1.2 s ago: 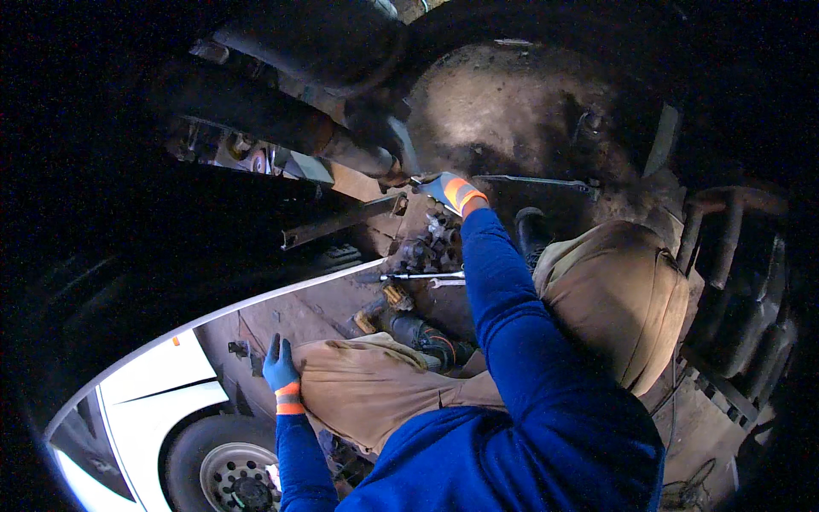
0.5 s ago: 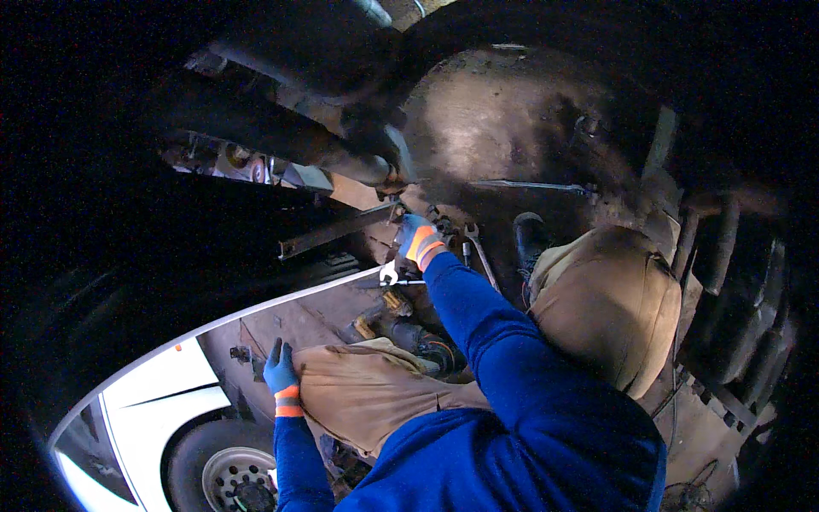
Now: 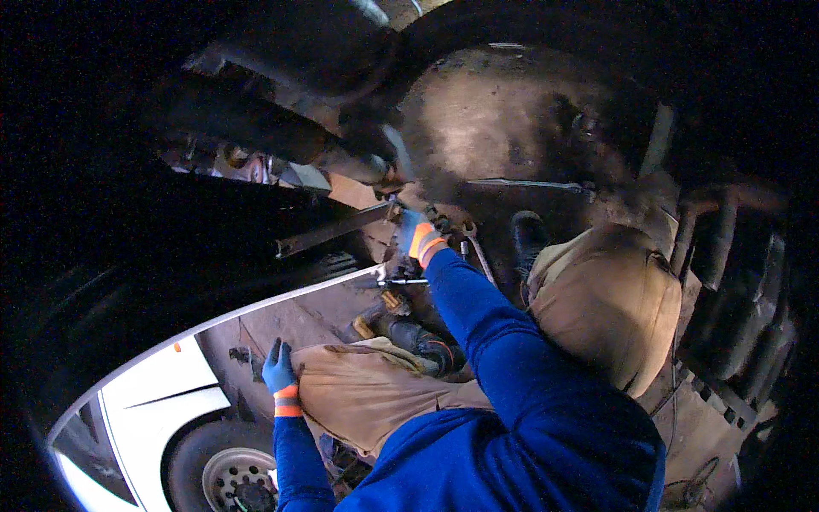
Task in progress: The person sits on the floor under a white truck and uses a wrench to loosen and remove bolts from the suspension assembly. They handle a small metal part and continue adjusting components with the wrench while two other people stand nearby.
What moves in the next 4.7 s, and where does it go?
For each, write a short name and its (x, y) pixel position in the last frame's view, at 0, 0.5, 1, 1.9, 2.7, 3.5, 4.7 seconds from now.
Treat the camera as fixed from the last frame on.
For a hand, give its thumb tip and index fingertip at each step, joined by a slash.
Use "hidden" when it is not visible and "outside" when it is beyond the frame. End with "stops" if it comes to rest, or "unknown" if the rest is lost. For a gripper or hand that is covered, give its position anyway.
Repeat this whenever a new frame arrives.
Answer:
silver combination wrench: (390, 250) (433, 224) (435, 228) (429, 233) (394, 244) (436, 227) (391, 251)
left hand: (286, 347)/(280, 340) (287, 346)/(284, 340) (289, 340)/(288, 334) (287, 342)/(284, 337) (287, 341)/(285, 335) (285, 344)/(284, 340) (347, 125)/(349, 120)
right hand: (393, 225)/(387, 220) (413, 192)/(414, 192) (419, 205)/(420, 204) (402, 203)/(402, 200) (398, 206)/(389, 205) (418, 206)/(414, 191) (386, 212)/(379, 198)

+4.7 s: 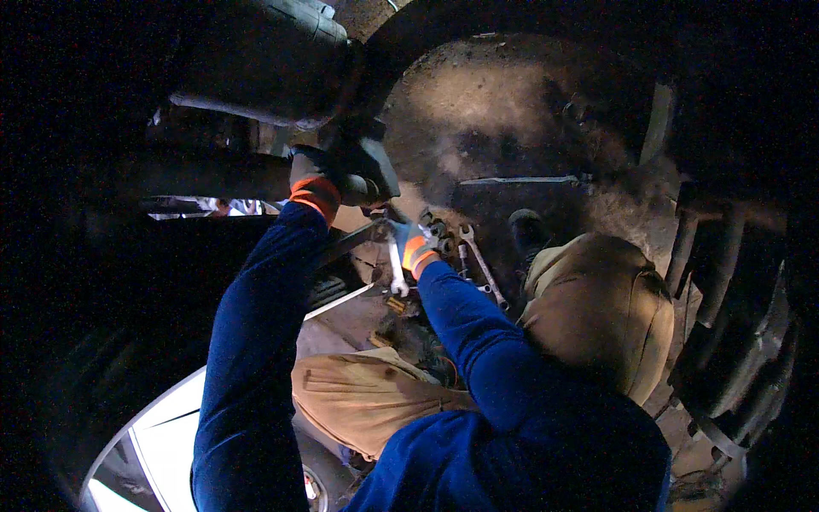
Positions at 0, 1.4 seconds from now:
silver combination wrench: (394, 260) (427, 222)
left hand: (335, 145)/(338, 139) (370, 151)/(359, 132)
right hand: (386, 222)/(380, 209) (409, 203)/(411, 204)

